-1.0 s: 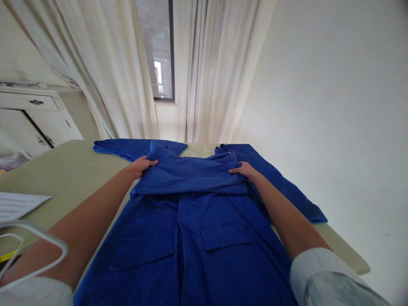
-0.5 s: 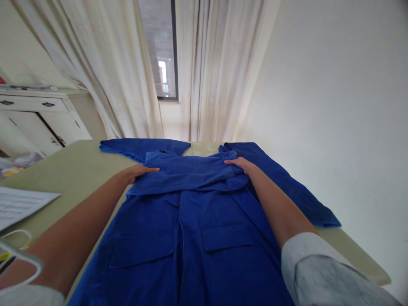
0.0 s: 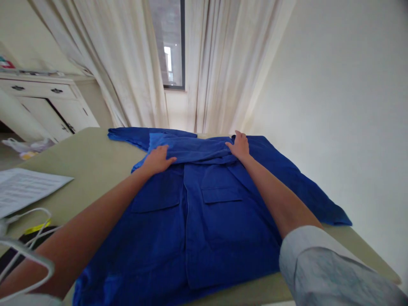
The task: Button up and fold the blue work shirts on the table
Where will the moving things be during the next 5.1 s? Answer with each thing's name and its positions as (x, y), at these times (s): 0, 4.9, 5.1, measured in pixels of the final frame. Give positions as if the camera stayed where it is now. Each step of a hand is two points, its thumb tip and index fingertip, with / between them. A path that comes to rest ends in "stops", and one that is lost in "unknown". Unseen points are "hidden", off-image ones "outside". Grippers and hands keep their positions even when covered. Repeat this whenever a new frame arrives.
blue work shirt with flap pockets: (188, 204) (275, 163) (273, 170)
left hand: (178, 160)/(171, 148) (351, 300)/(311, 245) (289, 292)/(275, 252)
right hand: (224, 142)/(234, 131) (271, 135)/(280, 130) (248, 166)/(259, 160)

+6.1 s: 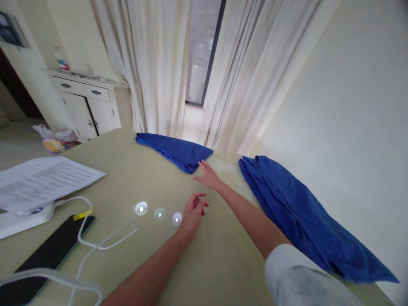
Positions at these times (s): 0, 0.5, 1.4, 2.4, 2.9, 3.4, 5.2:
blue work shirt with yellow reflective stripes: (177, 152) (185, 155) (219, 212) (212, 196) (211, 242) (202, 246) (260, 184)
left hand: (207, 198)/(205, 195) (191, 190)/(189, 186) (164, 180)/(155, 182) (170, 193)/(159, 185) outside/(184, 285) unknown
right hand: (194, 175)/(198, 162) (203, 178)/(197, 178) (288, 216)/(281, 214) (241, 270)/(237, 260) outside outside (401, 52)/(388, 48)

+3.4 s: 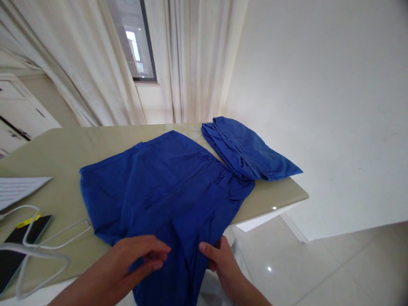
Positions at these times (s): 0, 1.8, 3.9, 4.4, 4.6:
blue work shirt with yellow reflective stripes: (166, 200) (167, 127) (186, 198) (183, 190) (182, 192)
right hand: (199, 242)/(201, 237) outside (260, 136)/(267, 136) (173, 153)/(177, 149) (183, 150)/(182, 144)

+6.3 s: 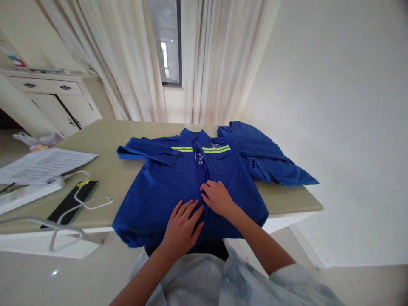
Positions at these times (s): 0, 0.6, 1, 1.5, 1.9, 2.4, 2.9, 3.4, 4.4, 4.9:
blue work shirt with yellow reflective stripes: (193, 183) (192, 184) (194, 184) (192, 174) (192, 176) (193, 176) (194, 182) (189, 185) (192, 186) (193, 186)
left hand: (200, 220)/(205, 208) (215, 229)/(227, 223) (200, 201)/(202, 187) (192, 167)/(187, 155) (186, 173)/(187, 164) (201, 181)/(200, 179) (210, 210)/(206, 189) (212, 222)/(209, 197) unknown
right hand: (202, 194)/(201, 192) (207, 194)/(203, 193) (214, 190)/(208, 181) (198, 168)/(197, 157) (200, 173)/(196, 163) (199, 173)/(197, 172) (198, 165)/(199, 165) (200, 150)/(199, 146) (190, 159)/(191, 151) (219, 144)/(219, 145)

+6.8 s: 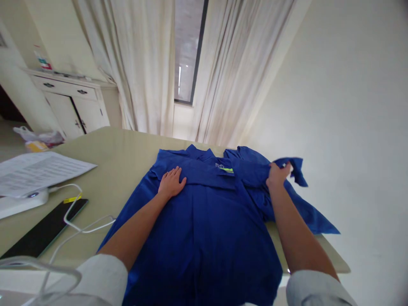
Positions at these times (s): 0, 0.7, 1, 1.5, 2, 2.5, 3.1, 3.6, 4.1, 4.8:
blue work shirt with yellow reflective stripes: (198, 223) (190, 214) (193, 202) (195, 205) (192, 214) (191, 215) (190, 227) (199, 189) (191, 174) (191, 176)
left hand: (185, 178)/(182, 169) (159, 164)/(153, 155) (178, 152)/(177, 148) (189, 153)/(189, 150) (179, 170)/(191, 167) (117, 289)/(137, 253) (93, 290)/(99, 254) (145, 190)/(133, 179) (168, 155)/(162, 148) (166, 161)/(159, 156)
right hand: (266, 160)/(272, 152) (204, 189)/(203, 184) (210, 157)/(212, 152) (210, 157)/(210, 155) (210, 171)/(205, 166) (273, 264)/(271, 249) (272, 283)/(286, 265) (282, 184)/(276, 183) (222, 153)/(229, 153) (220, 169)/(228, 165)

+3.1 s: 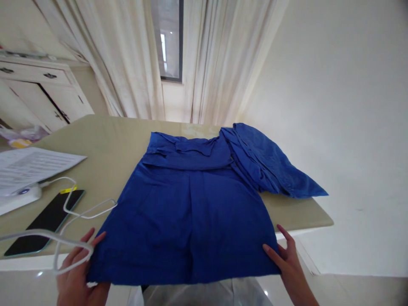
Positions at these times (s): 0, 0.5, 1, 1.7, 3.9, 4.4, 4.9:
blue work shirt with yellow reflective stripes: (190, 204) (194, 169) (188, 156) (188, 158) (280, 151) (266, 159) (272, 162)
left hand: (108, 263)/(106, 235) (138, 175)/(124, 165) (161, 139)/(154, 132) (161, 145)/(152, 141) (263, 190)/(251, 181) (240, 169)/(234, 167) (237, 147)/(233, 148)
right hand: (266, 242)/(279, 226) (279, 156)/(273, 156) (217, 132)/(225, 131) (217, 148)/(225, 144) (281, 100)/(292, 88) (260, 148)/(265, 144) (281, 184)/(288, 183)

